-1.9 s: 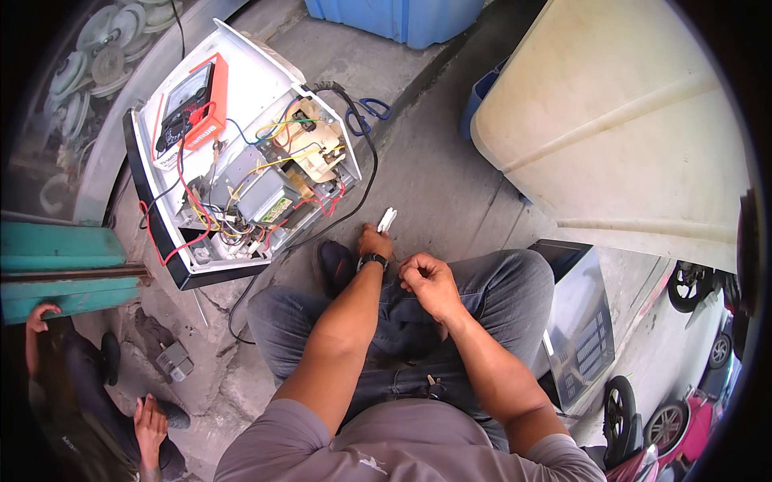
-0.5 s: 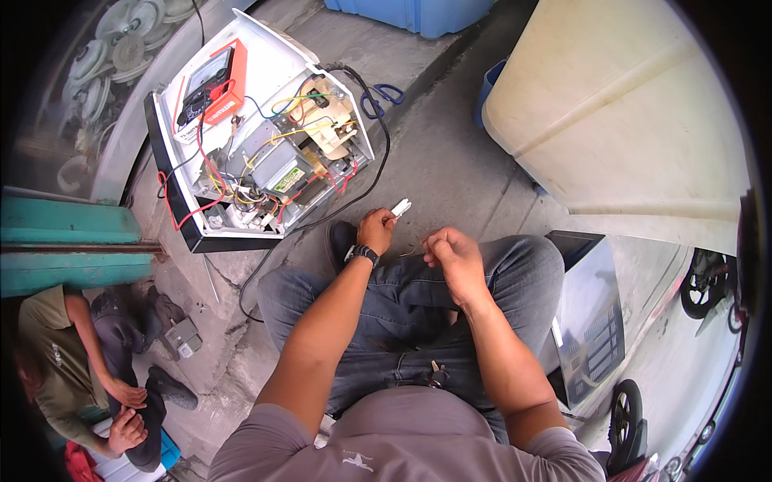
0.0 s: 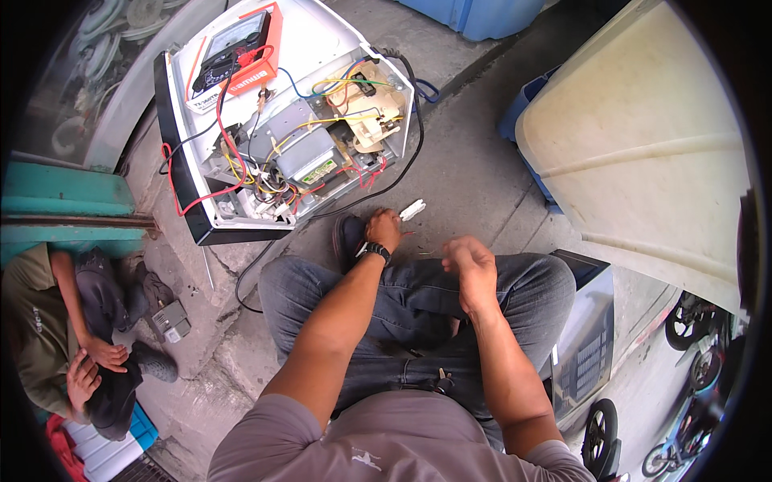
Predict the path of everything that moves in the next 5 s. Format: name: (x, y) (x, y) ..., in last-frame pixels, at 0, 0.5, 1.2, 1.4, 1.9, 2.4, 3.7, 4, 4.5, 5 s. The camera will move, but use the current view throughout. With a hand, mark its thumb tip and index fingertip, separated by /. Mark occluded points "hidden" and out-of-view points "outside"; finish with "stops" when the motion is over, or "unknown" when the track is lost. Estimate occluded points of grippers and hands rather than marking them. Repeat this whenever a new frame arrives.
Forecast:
thin copper wire strand: (434, 254) (451, 247) (430, 254) (416, 259) (424, 258) (438, 255) (402, 283) (400, 286) (406, 286) (412, 287)
small glass fuse: hidden hidden hidden hidden hidden (379, 237) (397, 287) (394, 288) (399, 274) (405, 260)
left hand: (398, 220)/(397, 219) (369, 204)/(370, 200) (356, 199)/(370, 198) (348, 187)/(367, 188) (373, 184)/(379, 184) (373, 236)/(379, 230) (397, 292)/(395, 280) (394, 292)/(398, 287) (361, 199)/(359, 199) (367, 203)/(364, 205)
right hand: (454, 244)/(447, 250) (475, 241)/(467, 243) (445, 246)/(440, 254) (425, 258)/(424, 265) (435, 251)/(432, 259) (449, 247)/(443, 255) (409, 283)/(411, 281) (407, 288)/(409, 283) (396, 303)/(398, 298) (398, 297)/(400, 293)

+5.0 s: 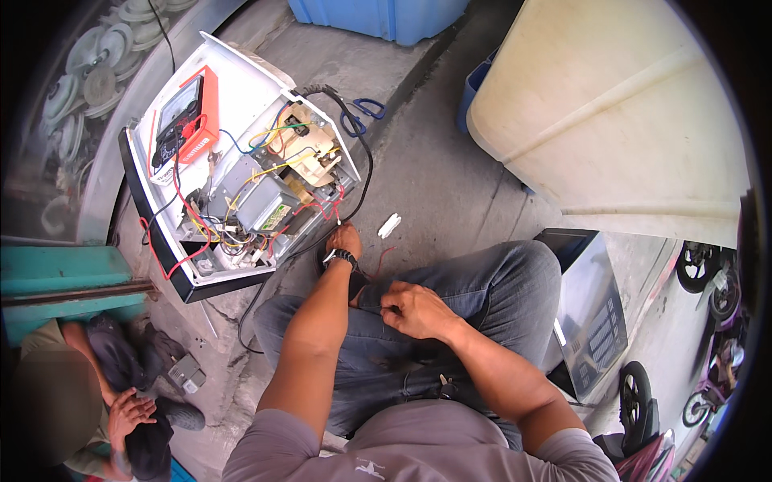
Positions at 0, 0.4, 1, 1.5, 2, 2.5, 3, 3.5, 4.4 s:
thin copper wire strand: (396, 303) (401, 303) (389, 316) (386, 319) (387, 319) (387, 316) (386, 307) (379, 307) (367, 269)
small glass fuse: (386, 278) (387, 266) (374, 303) (372, 309) (367, 306) (368, 307) (377, 308) (373, 306) (362, 267)
left hand: (349, 228)/(347, 230) (385, 267)/(384, 258) (371, 308)/(367, 287) (369, 313)/(366, 296) (360, 312)/(362, 303) (363, 313)/(365, 302) (367, 313)/(367, 303) (366, 308)/(366, 301) (358, 270)/(363, 260)
right hand: (387, 314)/(390, 310) (407, 295)/(412, 303) (399, 305)/(408, 311) (397, 305)/(404, 308) (396, 307)/(400, 308) (398, 307)/(400, 310) (391, 307)/(390, 303) (385, 306)/(384, 292) (374, 264)/(370, 256)

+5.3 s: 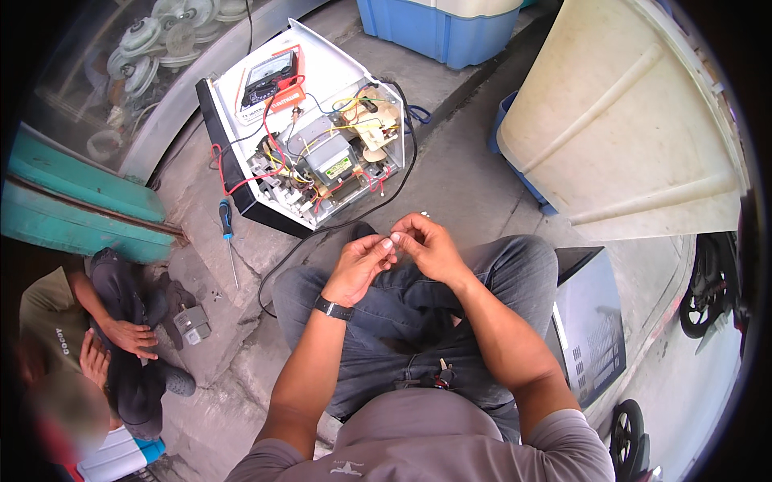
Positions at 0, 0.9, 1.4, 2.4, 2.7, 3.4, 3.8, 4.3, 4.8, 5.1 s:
thin copper wire strand: (392, 240) (391, 229) (392, 234) (390, 222) (389, 219) (386, 200) stops
small glass fuse: (390, 240) (388, 231) (384, 233) (389, 215) (388, 214) (382, 205) stops
left hand: (385, 241)/(393, 243) (387, 234)/(389, 236) (382, 236)/(379, 233) (385, 210)/(389, 208) (382, 209)/(388, 209) (378, 210)/(381, 206) (383, 206)/(383, 202) stops
right hand: (395, 235)/(395, 234) (401, 231)/(396, 217) (404, 242)/(401, 217) (392, 230)/(391, 227) (395, 226)/(391, 222) (391, 193)/(390, 196) (391, 193)/(392, 196) (389, 193)/(391, 195) (389, 198)/(389, 195) (388, 202)/(388, 195)

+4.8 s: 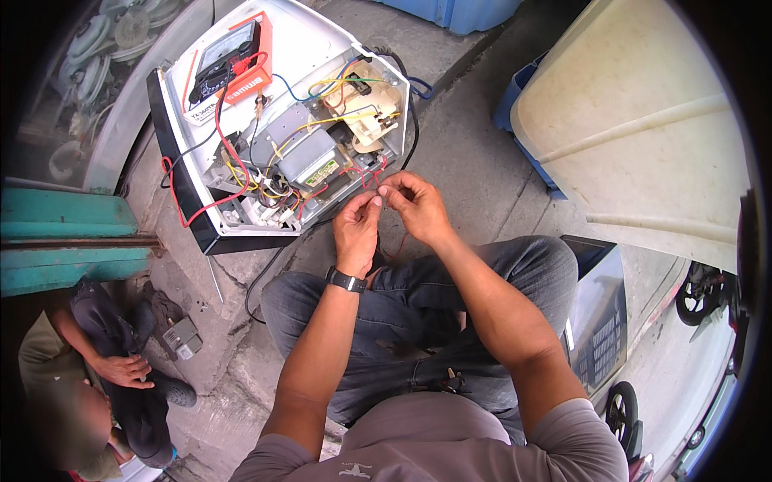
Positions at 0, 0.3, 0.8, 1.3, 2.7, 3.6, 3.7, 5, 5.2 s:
left hand: (379, 198)/(378, 192) (377, 200)/(376, 197) (378, 199)/(378, 195) (376, 198)/(378, 197) (375, 203)/(374, 200) (369, 203)/(368, 197) (368, 203)/(368, 197) (365, 209)/(367, 201) (365, 210)/(368, 205)
right hand: (384, 192)/(384, 188) (383, 196)/(382, 188) (384, 202)/(383, 192) (385, 206)/(385, 197) (380, 213)/(385, 209) (366, 203)/(371, 195) (365, 202)/(372, 195) (376, 200)/(377, 197) (377, 196)/(375, 196)

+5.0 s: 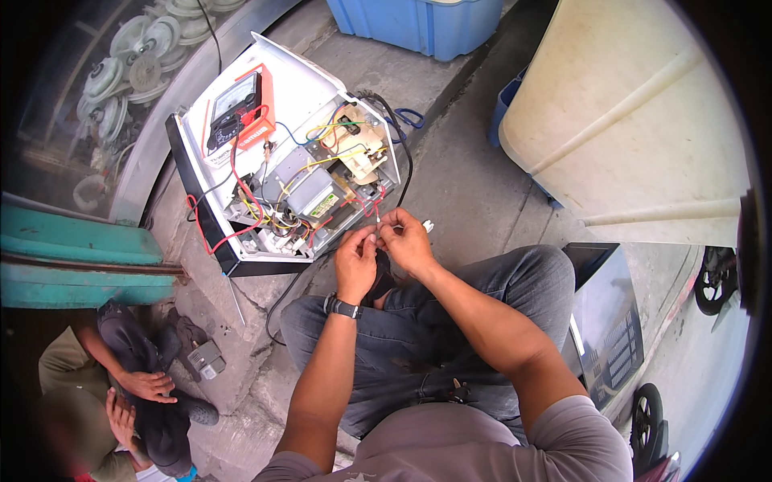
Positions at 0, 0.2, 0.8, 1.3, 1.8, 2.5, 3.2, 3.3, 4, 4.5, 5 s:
left hand: (371, 236)/(373, 228) (371, 237)/(374, 231) (374, 239)/(374, 233) (379, 242)/(378, 236) (379, 241)/(379, 235) (385, 237)/(388, 232) (384, 238)/(389, 235) (386, 238)/(390, 234) (386, 242)/(388, 236) stops
right hand: (380, 226)/(382, 223) (381, 222)/(379, 223) (387, 226)/(387, 223) (380, 226)/(378, 224) (374, 232)/(383, 220) (379, 230)/(386, 207) (379, 230)/(388, 200) (380, 230)/(389, 201) (381, 222)/(380, 211) (381, 221)/(378, 214) (385, 229)/(385, 223)

